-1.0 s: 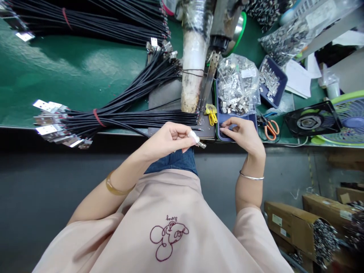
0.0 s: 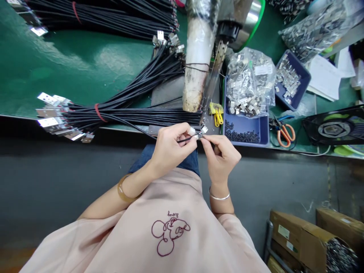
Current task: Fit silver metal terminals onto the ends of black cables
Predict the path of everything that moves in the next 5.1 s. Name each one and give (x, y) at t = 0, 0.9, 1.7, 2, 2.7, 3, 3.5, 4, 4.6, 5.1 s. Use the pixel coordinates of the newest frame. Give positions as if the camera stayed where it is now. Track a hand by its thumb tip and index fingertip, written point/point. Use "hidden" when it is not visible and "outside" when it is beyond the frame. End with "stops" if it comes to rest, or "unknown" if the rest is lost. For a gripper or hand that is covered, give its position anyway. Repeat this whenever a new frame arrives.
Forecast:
silver metal terminal: (204, 130) (203, 133) (202, 135) (201, 134) (201, 128) (200, 130) (202, 152) (178, 151) hidden hidden
silver metal terminal: hidden hidden hidden hidden hidden hidden hidden hidden (237, 133) (207, 134)
thin silver wire: hidden hidden hidden hidden (211, 118) (210, 117) hidden hidden hidden (208, 129)
left hand: (194, 139)/(192, 140) (193, 142)/(191, 147) (196, 140)/(197, 144) (195, 135)/(195, 138) (194, 129)/(196, 133) (196, 130)/(195, 136) (195, 149)/(196, 154) (183, 122)/(183, 127) (194, 140)/(200, 140) (198, 138)/(197, 140)
right hand: (202, 138)/(200, 138) (207, 135)/(201, 143) (209, 140)/(206, 134) (235, 140)/(239, 131) (205, 131)/(207, 134) (205, 132)/(205, 135) unknown

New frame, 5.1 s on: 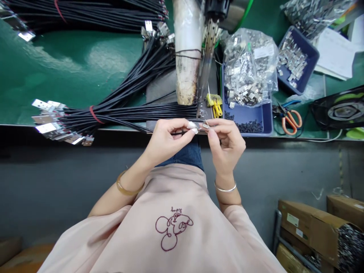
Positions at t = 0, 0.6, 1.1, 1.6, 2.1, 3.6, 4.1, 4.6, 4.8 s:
silver metal terminal: (205, 127) (199, 127) (208, 121) (202, 123) (200, 124) (199, 123) (198, 121) (200, 123) (200, 125)
thin silver wire: (206, 121) hidden hidden hidden (209, 101) stops
left hand: (196, 132)/(196, 134) (196, 134)/(196, 138) (194, 135)/(197, 141) (196, 129)/(197, 133) (194, 126)/(194, 131) (195, 126)/(198, 128) (192, 122)/(196, 124) (194, 125)/(194, 125) (194, 126)/(195, 127)
right hand: (210, 132)/(207, 132) (201, 133)/(199, 132) (214, 129)/(212, 128) (206, 130)/(206, 130) (205, 131)/(205, 132) (203, 129)/(201, 131) (202, 128)/(200, 131) (204, 129)/(204, 131) (203, 130)/(205, 133)

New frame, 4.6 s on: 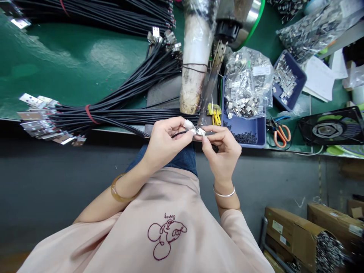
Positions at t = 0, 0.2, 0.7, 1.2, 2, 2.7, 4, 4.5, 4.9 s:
thin silver wire: (212, 110) (212, 111) (211, 113) (211, 112) hidden hidden (236, 119) hidden hidden
left hand: (194, 133)/(195, 134) (194, 134)/(195, 136) (193, 133)/(195, 134) (193, 134)/(194, 135) (193, 135)/(193, 138) (190, 143)/(188, 146) (193, 140)/(189, 141) stops
right hand: (203, 138)/(204, 141) (203, 139)/(204, 142) (202, 136)/(200, 140) (202, 138)/(201, 143) (202, 140)/(201, 143) (203, 143)/(202, 140) (237, 126)/(238, 129) (228, 129)/(229, 130) (234, 126)/(235, 129)

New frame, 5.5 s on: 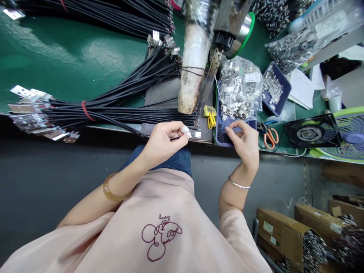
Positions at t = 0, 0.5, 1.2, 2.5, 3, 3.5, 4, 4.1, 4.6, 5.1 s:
silver metal terminal: (197, 134) (196, 130) (195, 132) (196, 131) (193, 130) (193, 131) (178, 155) (175, 160) stops
left hand: (190, 137)/(187, 140) (190, 138)/(186, 138) (189, 138)/(185, 139) (192, 132)/(191, 134) (192, 130)/(191, 133) (193, 132)/(191, 136) (183, 139)/(185, 142) (181, 130)/(182, 133) (186, 158)/(188, 160) (194, 141)/(189, 141)
right hand: (226, 128)/(229, 132) (199, 133)/(201, 134) (198, 134)/(197, 134) (198, 134)/(200, 138) (197, 130)/(199, 134) (197, 132)/(199, 136) (236, 131)/(238, 130) (229, 126)/(231, 129) (232, 123)/(233, 127) (199, 138)/(197, 139)

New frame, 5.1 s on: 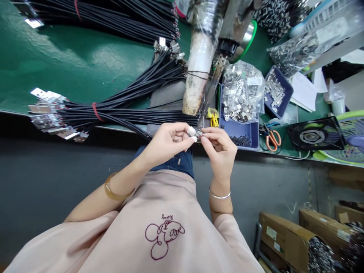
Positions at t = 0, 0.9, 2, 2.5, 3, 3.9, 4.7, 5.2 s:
left hand: (197, 141)/(193, 142) (195, 137)/(194, 138) (194, 133)/(192, 139) (193, 133)/(195, 133) (194, 131)/(197, 132) (193, 134)/(196, 138) (191, 132)/(195, 138) (193, 134)/(192, 134)

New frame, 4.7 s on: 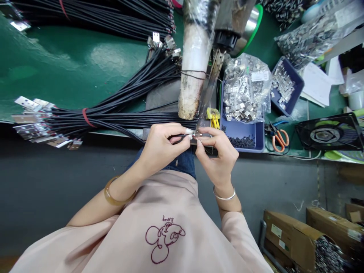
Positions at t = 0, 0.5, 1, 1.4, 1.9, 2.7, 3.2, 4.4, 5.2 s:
silver metal terminal: (198, 135) (195, 136) (196, 134) (195, 136) (201, 145) (199, 150) (200, 135) stops
thin silver wire: (210, 118) hidden hidden hidden (210, 117) (223, 122) (231, 125) hidden hidden
left hand: (189, 137)/(193, 142) (191, 139)/(190, 139) (190, 137)/(190, 137) (189, 139)/(190, 139) (194, 145)/(193, 150) (194, 151)/(189, 155) (193, 143)/(191, 147) (193, 146)/(191, 148) (192, 146)/(190, 149)
right hand: (200, 142)/(198, 146) (198, 144)/(197, 148) (198, 139)/(197, 142) (196, 144)/(195, 147) (205, 138)/(207, 141) (228, 128)/(228, 127) (234, 132)/(236, 135) (205, 138)/(201, 145) (203, 138)/(201, 148)

